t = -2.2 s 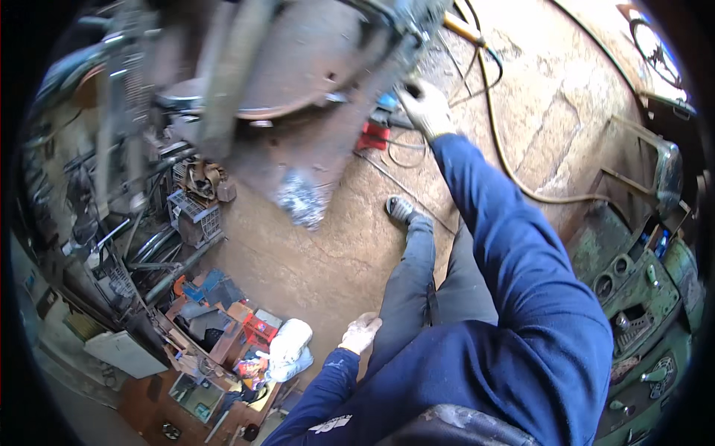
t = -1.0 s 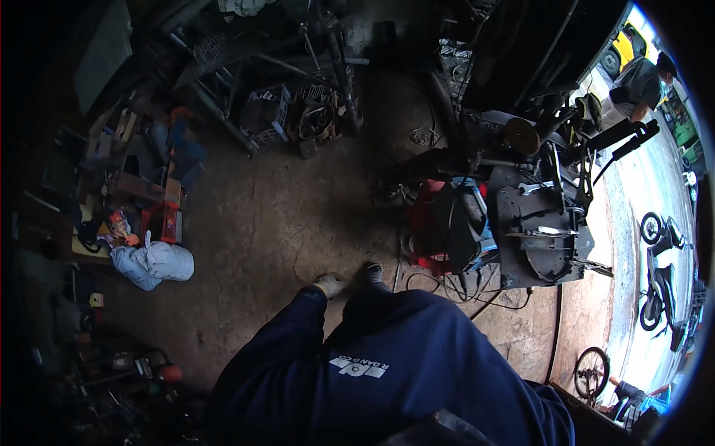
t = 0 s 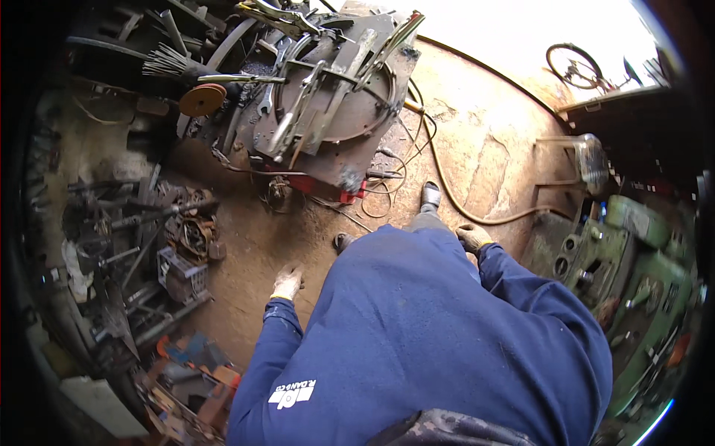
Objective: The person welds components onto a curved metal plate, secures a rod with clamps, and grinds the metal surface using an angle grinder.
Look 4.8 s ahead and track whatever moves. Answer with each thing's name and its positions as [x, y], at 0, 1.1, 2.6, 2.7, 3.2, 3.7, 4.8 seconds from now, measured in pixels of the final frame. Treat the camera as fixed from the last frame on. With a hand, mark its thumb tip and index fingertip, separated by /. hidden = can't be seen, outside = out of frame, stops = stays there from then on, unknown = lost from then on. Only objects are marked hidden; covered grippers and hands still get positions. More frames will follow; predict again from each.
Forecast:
left hand: [302, 265]/[301, 266] [365, 112]/[348, 95] [372, 122]/[356, 109] [372, 129]/[356, 117] [387, 168]/[373, 161] [397, 173]/[382, 174] [350, 150]/[339, 155]
right hand: [455, 229]/[454, 231] [494, 171]/[491, 173] [450, 24]/[447, 29] outside outside outside [390, 9]/[388, 12]

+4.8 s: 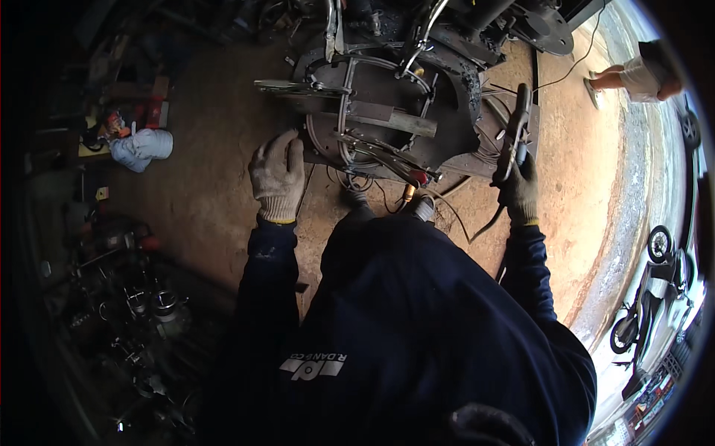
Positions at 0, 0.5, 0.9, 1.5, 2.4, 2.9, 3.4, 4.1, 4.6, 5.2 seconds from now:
black welding electrode holder: [515, 134] [512, 136] [507, 132] [510, 129] [519, 131] [526, 138] [518, 134] [510, 126] [506, 117] [508, 98]
left hand: [299, 142]/[292, 135] [358, 119]/[349, 113] [358, 115]/[347, 116] [348, 117]/[339, 115] [341, 113]/[333, 113] [342, 112]/[333, 112] [339, 111]/[329, 109] [347, 111]/[332, 109] [349, 111]/[336, 111] [338, 111]/[328, 112]
right hand: [509, 152]/[507, 150] [515, 167]/[514, 166] [512, 168]/[513, 166] [501, 158]/[505, 155] [495, 151]/[499, 147] [497, 153]/[500, 147] [502, 150]/[503, 145] [501, 141]/[502, 143] [500, 134]/[506, 136] [500, 120]/[508, 123]

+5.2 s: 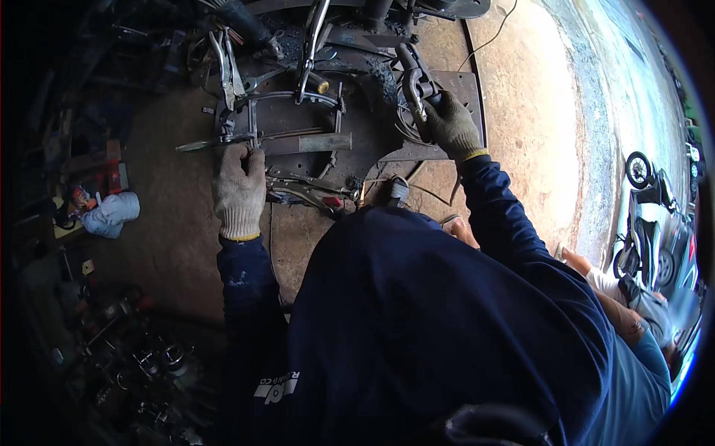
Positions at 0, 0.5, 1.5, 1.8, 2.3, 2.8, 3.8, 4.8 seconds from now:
black welding electrode holder: [414, 85] [420, 80] [420, 86] [423, 87] [407, 78] [328, 100] [323, 103] [326, 91]
left hand: [255, 151]/[247, 154] [259, 149]/[251, 148] [259, 151]/[248, 150] [259, 150]/[249, 149] [265, 148]/[254, 146] [269, 147]/[258, 145] [269, 148]/[256, 146] [269, 139]/[257, 139]
right hand: [422, 104]/[433, 104] [428, 97]/[430, 101] [425, 108]/[430, 107] [429, 110]/[429, 103] [409, 106]/[406, 82] [340, 123]/[344, 93] [335, 123]/[339, 92] [343, 106]/[340, 91]

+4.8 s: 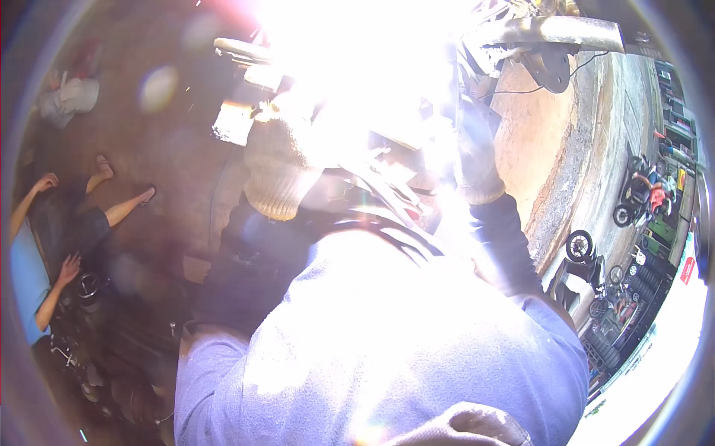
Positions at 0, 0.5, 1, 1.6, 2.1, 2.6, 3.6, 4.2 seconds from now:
black welding electrode holder: [424, 92] [428, 87] [427, 80] [437, 78] [422, 108] [418, 103] [421, 114] [413, 110]
left hand: [337, 106]/[320, 97] [345, 93]/[330, 87] [347, 88]/[332, 81] [335, 91]/[317, 82] [332, 124]/[315, 111] [338, 118]/[320, 111] [330, 130]/[314, 126] [335, 126]/[316, 116]
right hand: [437, 122]/[435, 101] [429, 116]/[443, 86] [429, 108]/[444, 80] [425, 109]/[434, 83] [418, 141]/[434, 108] [420, 135]/[435, 103] [418, 145]/[434, 112] [414, 142]/[428, 110]

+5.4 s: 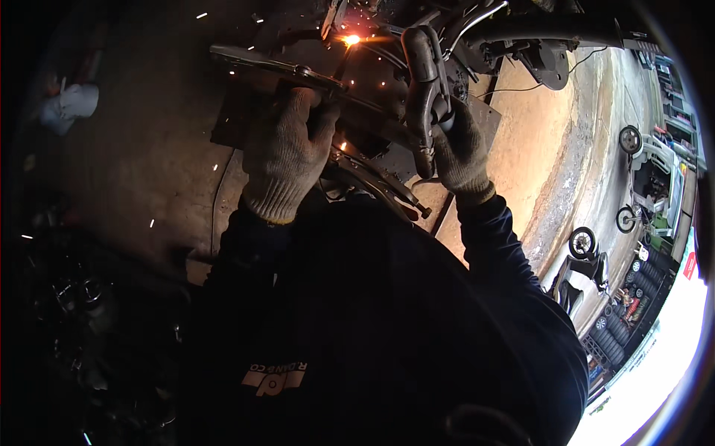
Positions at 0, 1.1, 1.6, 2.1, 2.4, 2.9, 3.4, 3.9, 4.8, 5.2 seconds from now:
black welding electrode holder: [425, 97] [548, 132] [635, 103] [592, 61] hidden hidden hidden hidden hidden hidden
left hand: [338, 108]/[319, 101] [329, 106]/[312, 98] [310, 105]/[291, 95] [317, 97]/[297, 84] [315, 100]/[288, 90] [318, 102]/[297, 96] [345, 105]/[323, 99] [266, 134]/[260, 124] [353, 215]/[344, 204] [327, 245]/[317, 236]
right hand: [424, 126]/[439, 96] [541, 148]/[536, 125] [653, 96]/[650, 91] [611, 37]/[638, 45] [611, 36]/[613, 44] [495, 152]/[501, 151] [386, 276]/[382, 280] [385, 259]/[381, 260] [421, 247]/[414, 250] [451, 206]/[449, 205]

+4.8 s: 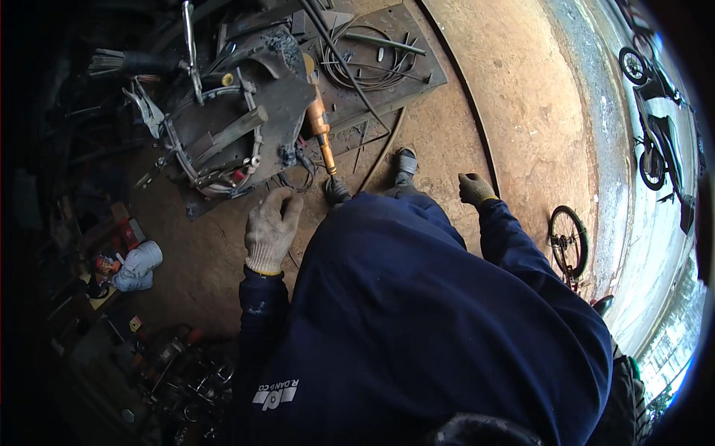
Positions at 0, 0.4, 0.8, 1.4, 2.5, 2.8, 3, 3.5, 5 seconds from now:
long steel locking pliers: [156, 169] [156, 169] [156, 169] [156, 169] [156, 169] [156, 169] [156, 169] [156, 169] [169, 160]
left hand: [298, 199]/[290, 195] [320, 235]/[314, 232] [330, 275]/[324, 267] [340, 290]/[339, 283] [340, 276]/[343, 278] [329, 272]/[329, 269] [305, 254]/[308, 255] [173, 183]/[168, 174] [158, 176]/[158, 170]
right hand: [458, 175]/[457, 182] [445, 115]/[450, 116] [412, 79]/[416, 69] [408, 78]/[408, 77] [430, 131]/[429, 114] [443, 150]/[444, 141] [413, 112]/[414, 102] [397, 129]/[399, 119] [415, 178]/[420, 176]

